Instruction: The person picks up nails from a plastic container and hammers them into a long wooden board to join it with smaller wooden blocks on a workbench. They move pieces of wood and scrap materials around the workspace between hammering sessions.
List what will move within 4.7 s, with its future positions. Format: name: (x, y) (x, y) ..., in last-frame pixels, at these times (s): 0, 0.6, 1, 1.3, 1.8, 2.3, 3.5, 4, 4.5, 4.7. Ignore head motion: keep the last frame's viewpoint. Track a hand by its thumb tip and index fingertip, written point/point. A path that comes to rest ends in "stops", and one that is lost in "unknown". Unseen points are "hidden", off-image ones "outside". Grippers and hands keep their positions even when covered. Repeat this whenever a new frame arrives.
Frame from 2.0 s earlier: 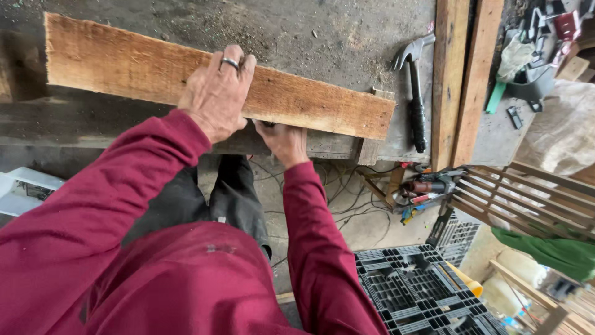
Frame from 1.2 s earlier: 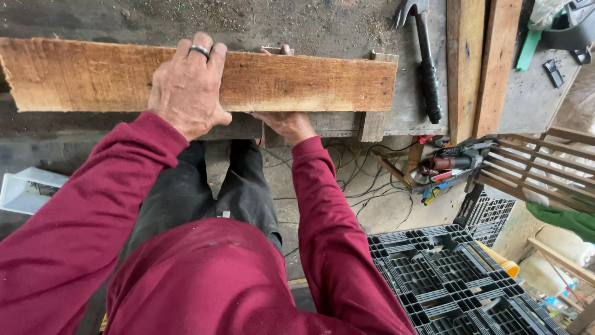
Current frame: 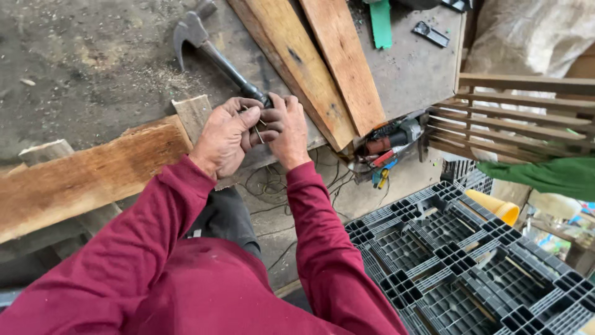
claw hammer with black grip: (228, 67) (208, 161) (106, 216) (110, 214) (103, 225) (126, 236) outside (125, 214) (120, 211) (117, 206)
a few steel nails: (258, 128) outside outside outside outside hidden hidden hidden outside outside
left hand: (254, 108)/(259, 105) (37, 197)/(59, 194) outside outside (13, 183)/(9, 174) outside outside outside outside outside
right hand: (268, 126)/(270, 95) (178, 212)/(184, 205) (80, 276)/(90, 273) (92, 264)/(103, 265) (98, 277)/(112, 274) (118, 279)/(127, 279) outside (106, 278)/(120, 267) (107, 261)/(123, 260) (108, 254)/(125, 253)

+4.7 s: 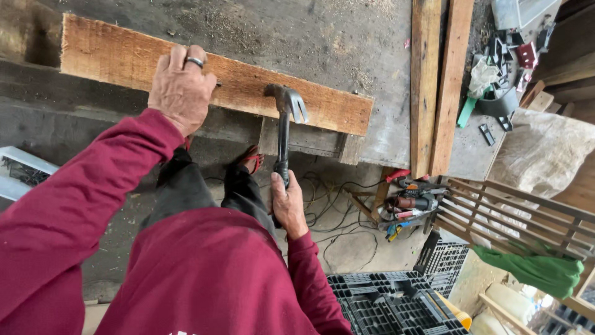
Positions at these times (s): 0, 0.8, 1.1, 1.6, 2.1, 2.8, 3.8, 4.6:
claw hammer with black grip: (283, 147) (249, 157) (260, 170) (263, 134) (256, 73) (246, 158) (291, 165) (176, 174)
left hand: (212, 86)/(207, 84) (235, 95)/(237, 87) (234, 95)/(238, 89) (221, 115)/(221, 62) (224, 114)/(221, 64) (214, 55)/(197, 87) (203, 62)/(201, 64) (123, 45)/(124, 41)
right hand: (274, 174)/(274, 182) (251, 186)/(252, 192) (256, 197)/(256, 199) (274, 170)/(272, 174) (288, 91)/(287, 116) (261, 201)/(261, 202) (294, 202)/(289, 193) (219, 193)/(228, 197)

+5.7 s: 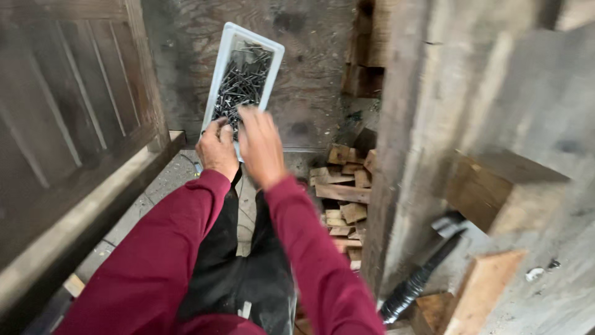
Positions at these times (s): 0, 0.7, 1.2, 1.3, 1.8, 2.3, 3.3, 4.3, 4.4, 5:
handful of steel nails: hidden (248, 86) (266, 60) (266, 60) (267, 77) (283, 87) (271, 125) outside outside (451, 257)
left hand: (230, 127)/(228, 120) (240, 90)/(239, 78) (259, 34)/(269, 49) (257, 34)/(269, 48) (261, 52)/(273, 65) (270, 64)/(282, 87) (257, 102)/(271, 118) outside outside (458, 265)/(441, 256)
right hand: (244, 129)/(242, 109) (254, 85)/(255, 81) (269, 72)/(264, 60) (273, 71)/(270, 60) (308, 55)/(308, 36) (294, 48)/(292, 44) (294, 149)/(300, 140) outside outside (432, 330)/(422, 322)

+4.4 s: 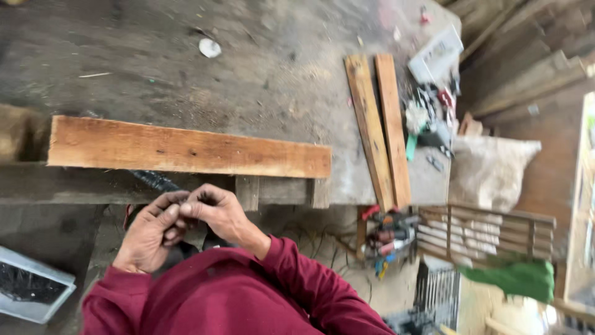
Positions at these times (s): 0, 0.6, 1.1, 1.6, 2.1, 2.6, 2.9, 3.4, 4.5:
claw hammer with black grip: (151, 179) (151, 179) (151, 179) (153, 178) (135, 229) (237, 112) (251, 124) stops
dark square wooden block: (20, 133) (20, 133) outside (3, 120) (9, 119) (14, 120) (50, 128) (37, 134) (51, 160)
handful of steel nails: (181, 216) (8, 157) hidden hidden hidden hidden hidden hidden hidden
left hand: (180, 208)/(188, 199) (13, 155)/(16, 163) outside outside (7, 152)/outside (14, 154)/outside (40, 155)/(18, 89) (49, 157)/(37, 102) (50, 155)/(50, 149)
right hand: (190, 207)/(192, 206) (132, 189)/(131, 194) (134, 164)/(135, 168) (114, 184)/(128, 163) (144, 233)/(148, 211) (198, 116)/(208, 96) (73, 160)/(75, 166) (91, 145)/(88, 160) (117, 181)/(122, 167)

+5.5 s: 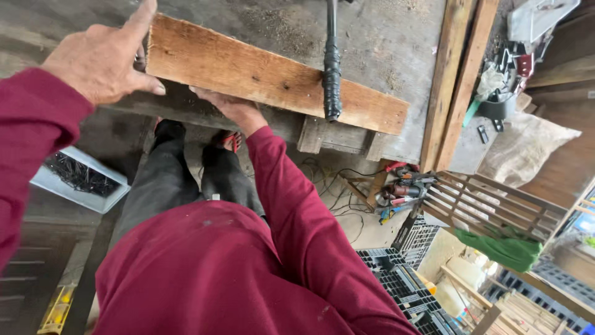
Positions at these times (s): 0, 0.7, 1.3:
dark square wooden block: (142, 56) (156, 57) hidden
left hand: (160, 86)/(145, 1) (167, 84)/(146, 10) (123, 92)/(127, 87)
right hand: (234, 68)/(217, 62) (206, 92)/(215, 72) (321, 85)/(351, 55)

